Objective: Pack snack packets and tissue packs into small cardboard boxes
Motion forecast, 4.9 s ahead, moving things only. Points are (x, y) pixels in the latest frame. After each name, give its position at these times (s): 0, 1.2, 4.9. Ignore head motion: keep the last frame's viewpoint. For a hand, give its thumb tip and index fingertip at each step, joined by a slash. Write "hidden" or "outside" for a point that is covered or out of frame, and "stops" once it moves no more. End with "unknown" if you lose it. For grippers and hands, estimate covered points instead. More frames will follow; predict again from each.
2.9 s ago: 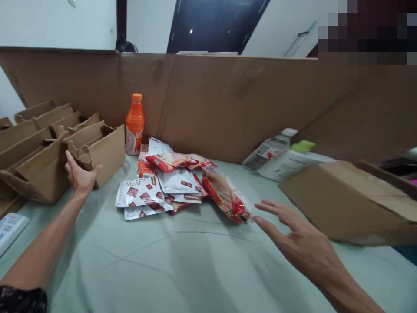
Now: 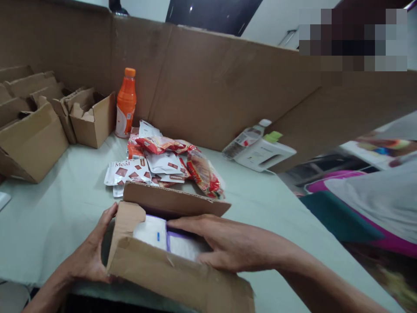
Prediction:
wide cardboard box: (173, 248) (192, 264) (170, 245)
purple tissue pack: (186, 245) (227, 288) (257, 201)
left hand: (122, 284)/(112, 203) (128, 271)/(125, 206) (119, 260)/(116, 203)
right hand: (190, 267)/(163, 229) (246, 262)/(225, 255) (272, 247)/(264, 224)

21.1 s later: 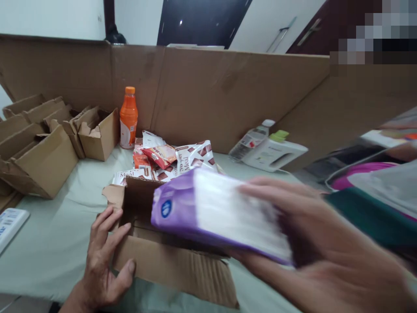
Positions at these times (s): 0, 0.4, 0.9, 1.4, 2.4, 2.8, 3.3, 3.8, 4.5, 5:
wide cardboard box: (169, 242) (174, 239) (166, 235) (169, 236) (174, 227) (175, 224) (174, 219) (171, 221) (175, 220) (174, 218)
purple tissue pack: hidden (152, 217) (147, 215) (151, 212) (144, 208) (142, 205) (143, 203) (146, 210) (146, 207) (147, 206)
left hand: (126, 253)/(130, 227) (124, 255)/(128, 229) (126, 253)/(129, 227) (129, 248)/(132, 224) (135, 242)/(137, 223) (139, 242)/(132, 215) (138, 241)/(137, 225) (134, 236)/(135, 228) (151, 229)/(149, 215) (153, 231)/(153, 213)

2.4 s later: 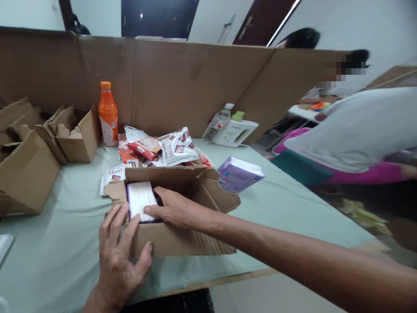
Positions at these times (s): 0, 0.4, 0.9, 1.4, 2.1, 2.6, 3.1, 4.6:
purple tissue pack: (240, 174) (240, 174) (240, 174) (240, 174) (240, 174) (234, 173) (280, 162) (183, 193)
left hand: (142, 235)/(140, 216) (145, 235)/(134, 211) (144, 234)/(141, 219) (139, 230)/(140, 222) (155, 218)/(150, 207) (156, 220)/(152, 203) (155, 219)/(154, 205) (132, 217)/(132, 200)
right hand: (146, 208)/(149, 200) (133, 207)/(146, 192) (135, 207)/(149, 192) (157, 206)/(139, 193) (157, 203)/(138, 189) (239, 170)/(236, 159) (236, 190)/(240, 153) (197, 196)/(183, 180)

